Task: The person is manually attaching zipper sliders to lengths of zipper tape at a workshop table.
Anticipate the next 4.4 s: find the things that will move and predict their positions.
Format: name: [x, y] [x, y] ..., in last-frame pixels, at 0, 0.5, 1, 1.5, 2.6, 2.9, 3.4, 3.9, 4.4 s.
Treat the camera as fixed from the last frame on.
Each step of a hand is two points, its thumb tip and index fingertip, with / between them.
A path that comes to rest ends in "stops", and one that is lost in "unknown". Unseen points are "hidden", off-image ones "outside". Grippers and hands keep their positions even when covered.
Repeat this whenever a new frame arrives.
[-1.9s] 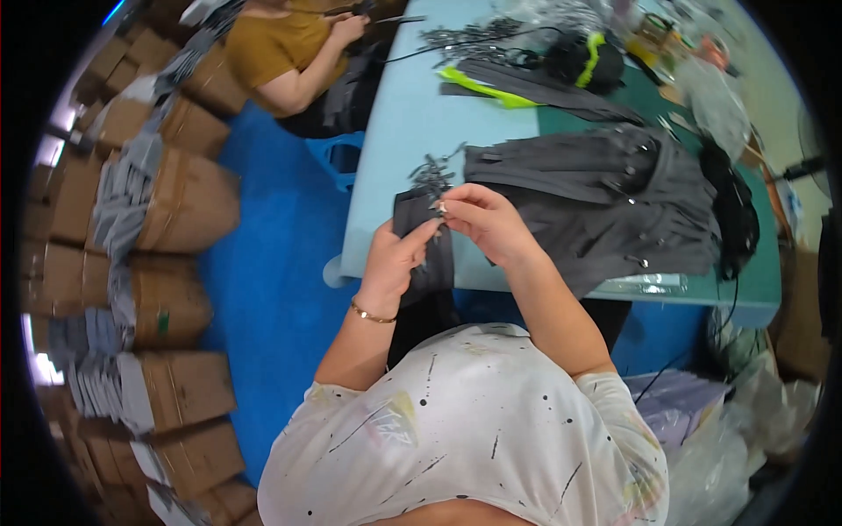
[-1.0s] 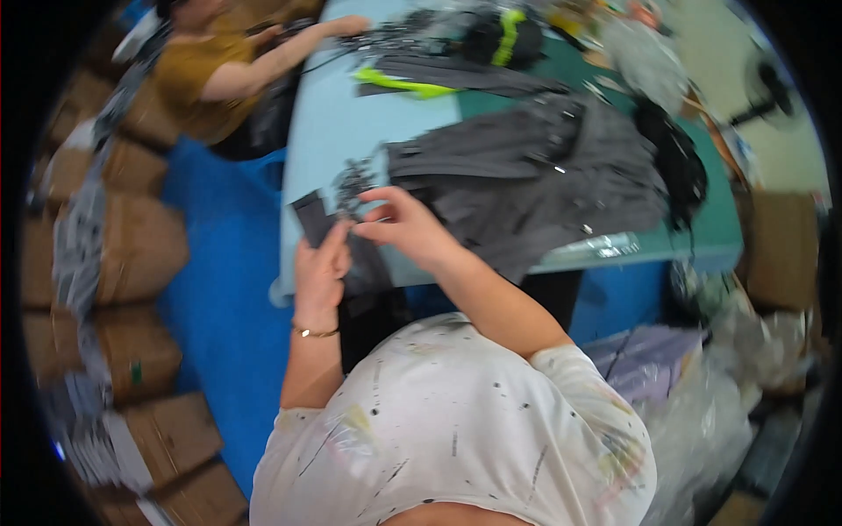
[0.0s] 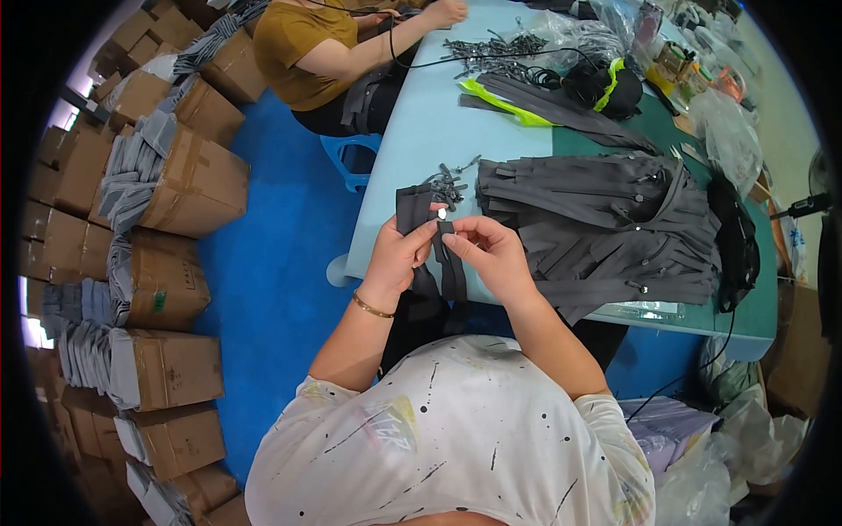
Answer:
gray zipper tape: [453, 274] [457, 283] [471, 287] [456, 282] stops
gray zipper tape: [413, 209] [415, 213] [428, 230] [427, 224] [433, 230] [432, 232] [434, 235] [434, 228] [437, 240]
metal zipper slider: [442, 213] [445, 224] [455, 233] [457, 234] stops
left hand: [436, 223]/[439, 210] [436, 229]/[443, 217] [450, 239]/[452, 226] [449, 240]/[445, 238] [456, 240]/[452, 240] [455, 241]/[450, 239] [455, 245]/[450, 240] [455, 246]/[451, 245] [460, 253]/[452, 258]
right hand: [451, 241]/[452, 225] [457, 246]/[458, 244] [469, 244]/[472, 242] [465, 244]/[466, 236] [468, 244]/[461, 226] stops

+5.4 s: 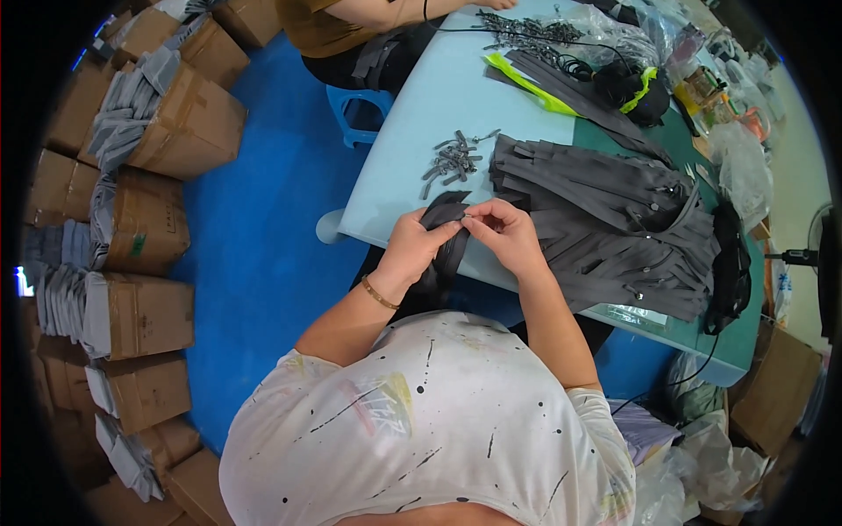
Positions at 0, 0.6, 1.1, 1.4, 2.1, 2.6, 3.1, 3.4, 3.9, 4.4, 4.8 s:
gray zipper tape: [447, 258] [444, 261] [439, 253] [437, 252] [583, 158] [567, 140] stops
gray zipper tape: [441, 210] [441, 219] [432, 210] [432, 217] [447, 238] [467, 245] [478, 212] [469, 221] [449, 236] [436, 244] [435, 267]
left hand: [460, 225]/[459, 222] [459, 227]/[461, 227] [453, 228]/[452, 227] [452, 228]/[450, 228] [524, 199]/[517, 186] [513, 191]/[525, 196] [472, 222]/[472, 187] [473, 240]/[473, 216] [461, 247]/[457, 221] [428, 225]/[431, 217] [436, 265]/[436, 257]
right hand: [468, 223]/[469, 216] [467, 226]/[468, 217] [463, 226]/[465, 215] [462, 227]/[464, 216] [672, 154]/[667, 151] [567, 177]/[575, 163] [479, 222]/[492, 204] [487, 228]/[490, 229] [469, 233]/[476, 238] [463, 230]/[467, 228] [451, 239]/[449, 233]

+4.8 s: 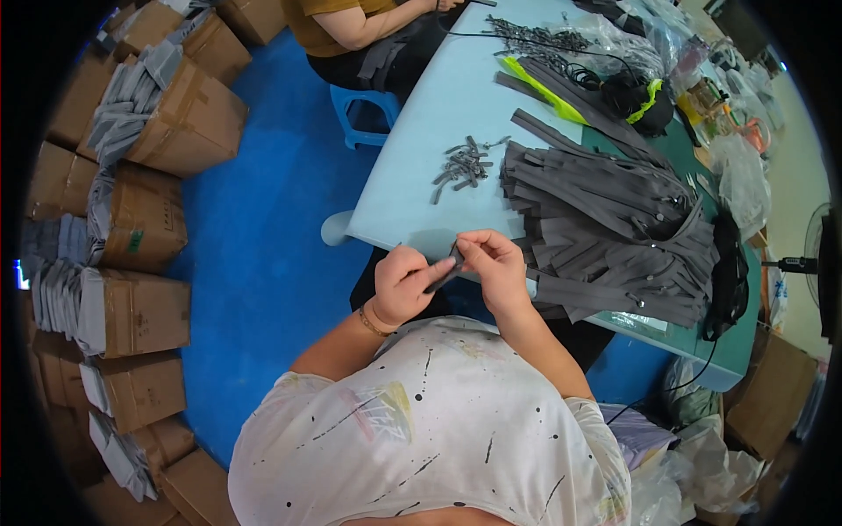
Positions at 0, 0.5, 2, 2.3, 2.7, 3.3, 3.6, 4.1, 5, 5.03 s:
gray zipper tape: [443, 272] [416, 260] [410, 260] [406, 265] [414, 263] [421, 260] [425, 258] [429, 258] [428, 266] [428, 266]
metal zipper slider: hidden hidden [456, 225] [460, 231] [459, 222] [450, 202] [444, 194] [440, 187] [451, 220] [451, 221]
left hand: [445, 270]/[445, 262] [398, 201]/[407, 205] [441, 227]/[436, 213] [444, 236]/[441, 221] [449, 228]/[445, 212] [445, 217]/[441, 201] [440, 199]/[438, 177] [431, 193]/[437, 176] [443, 221]/[449, 210] [443, 223]/[449, 213]
right hand: [460, 244]/[458, 238] [459, 181]/[460, 170] [469, 224]/[460, 205] [470, 228]/[460, 213] [468, 220]/[463, 207] [462, 213]/[456, 195] [461, 203]/[478, 188] [460, 199]/[459, 198] [458, 225]/[463, 232] [458, 226]/[463, 233]

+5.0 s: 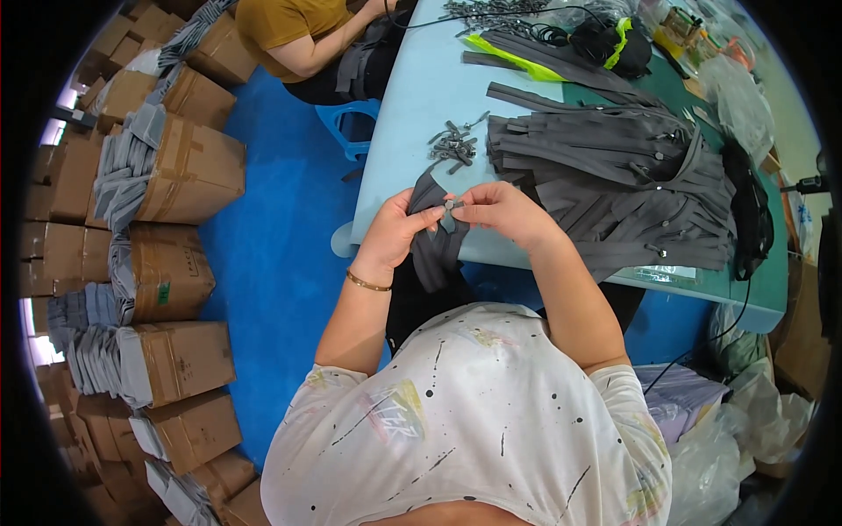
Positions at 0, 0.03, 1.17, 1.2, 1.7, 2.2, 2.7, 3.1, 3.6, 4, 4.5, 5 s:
gray zipper tape: [435, 256] [436, 256] [440, 252] [440, 252] [442, 256] [445, 253] [449, 241] stops
metal zipper slider: [449, 206] [449, 208] [451, 207] [451, 206] [448, 210] [456, 203] [457, 199] [461, 199] [464, 199] [462, 200] [460, 209] [466, 204]
left hand: [440, 210]/[445, 197] [441, 211]/[446, 200] [441, 206]/[446, 198] [442, 206]/[447, 199] [436, 206]/[444, 200] [445, 208]/[448, 198] [447, 207]/[443, 201] [454, 208]/[451, 210] [460, 211]/[455, 222] [462, 213]/[458, 221] [463, 215]/[458, 222] [463, 221]/[460, 226]
right hand: [456, 210]/[463, 216] [456, 211]/[464, 217] [458, 213]/[460, 215] [459, 214]/[460, 215] [458, 216]/[460, 218] [461, 212]/[466, 212] [468, 208]/[460, 193] [469, 210]/[460, 193] [469, 210]/[460, 190] [471, 210]/[460, 192] [472, 215]/[463, 200] [470, 212]/[466, 201]

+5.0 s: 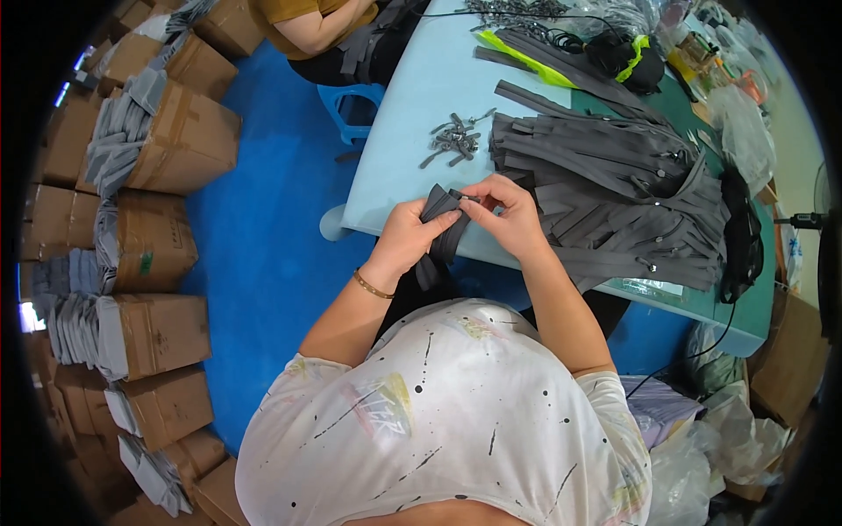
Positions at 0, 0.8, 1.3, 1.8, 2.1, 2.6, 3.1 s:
gray zipper tape: [446, 237] [567, 165] [595, 150] stops
gray zipper tape: hidden [500, 167] [493, 186] [437, 231] [408, 235] [418, 225] [436, 226]
metal zipper slider: [462, 199] [555, 171] [620, 145] stops
left hand: [457, 215]/[454, 220] [521, 185]/[511, 179] [512, 201]/[504, 179] [429, 241]/[433, 231] [408, 176]/[422, 177] [426, 178]/[432, 173] [449, 170]/[454, 164]
right hand: [465, 208]/[463, 196] [696, 129]/[691, 125] [510, 184]/[514, 174] [452, 212]/[444, 201] [446, 145]/[439, 141] [451, 138]/[447, 129] [478, 146]/[469, 137]

